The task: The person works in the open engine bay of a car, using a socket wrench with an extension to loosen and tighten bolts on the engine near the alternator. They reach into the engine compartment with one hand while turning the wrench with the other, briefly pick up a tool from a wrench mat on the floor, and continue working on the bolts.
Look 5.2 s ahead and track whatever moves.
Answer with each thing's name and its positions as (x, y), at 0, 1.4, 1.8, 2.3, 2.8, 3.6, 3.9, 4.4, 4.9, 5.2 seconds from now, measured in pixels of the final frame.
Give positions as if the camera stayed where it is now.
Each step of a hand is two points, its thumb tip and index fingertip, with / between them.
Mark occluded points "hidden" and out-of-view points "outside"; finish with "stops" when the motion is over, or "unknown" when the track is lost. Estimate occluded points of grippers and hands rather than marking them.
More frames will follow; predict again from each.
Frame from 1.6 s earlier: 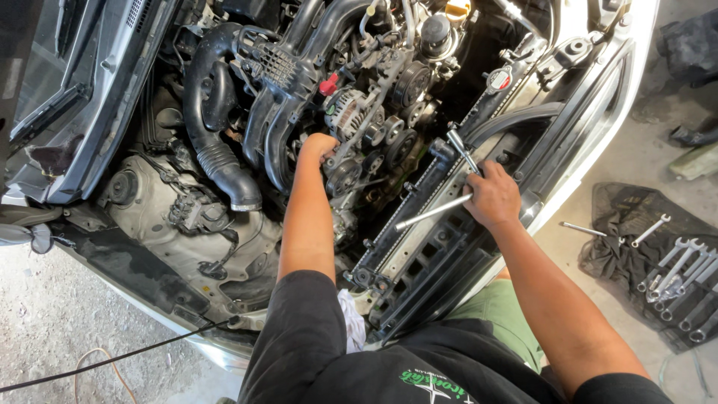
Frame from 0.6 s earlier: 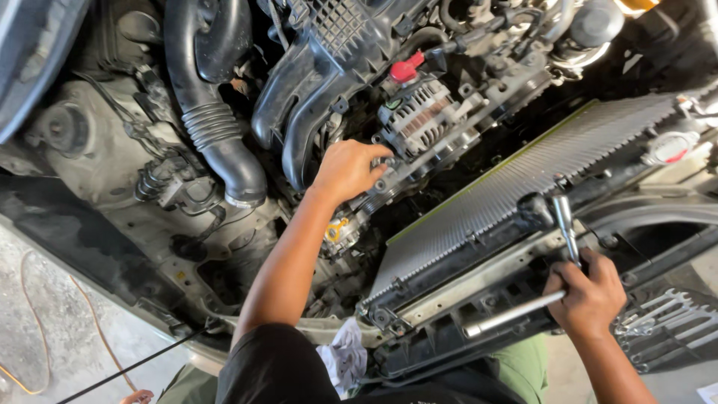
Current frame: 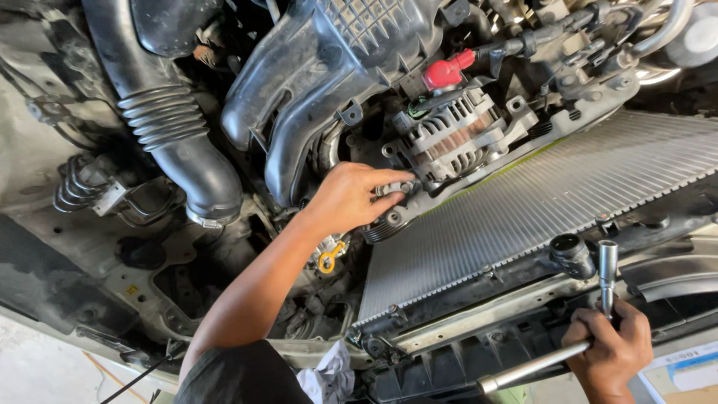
chrome socket wrench with extension bar: (589, 331) (584, 337) (580, 336) (581, 337) (576, 335) (576, 323) (576, 316) (572, 286) (570, 278) (570, 273)
small metal bolt: (394, 189) (397, 191) (396, 190) (405, 191) (401, 187) (391, 184) (383, 159) hidden hidden hidden
left hand: (400, 198)/(410, 179) (395, 203)/(400, 176) (392, 203)/(403, 177) (403, 199)/(407, 185) (408, 196)/(398, 186) (398, 191)/(408, 174) (392, 172)/(390, 156) (390, 136)/(398, 126) (396, 122)/(384, 111) (398, 109)/(365, 104)
right hand: (585, 318)/(581, 314) (580, 325)/(578, 321) (579, 323)/(576, 320) (579, 324)/(576, 321) (575, 322)/(574, 320) (572, 314)/(572, 311) (572, 307)/(573, 303) (571, 289)/(575, 285) (573, 282)/(577, 281) (571, 279)/(577, 276)

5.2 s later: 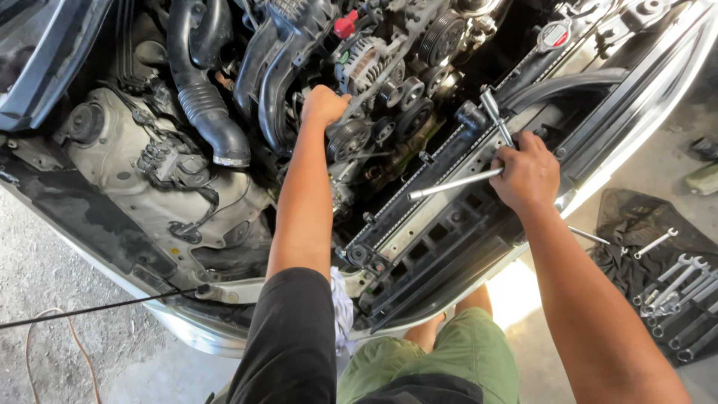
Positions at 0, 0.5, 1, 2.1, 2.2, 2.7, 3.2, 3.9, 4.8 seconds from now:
left hand: (352, 96)/(333, 102) (347, 95)/(336, 99) (346, 91)/(336, 92) (357, 93)/(347, 100) (356, 91)/(346, 99) (353, 93)/(338, 96) (351, 94)/(338, 96) (349, 93)/(342, 95) (349, 90)/(346, 94)

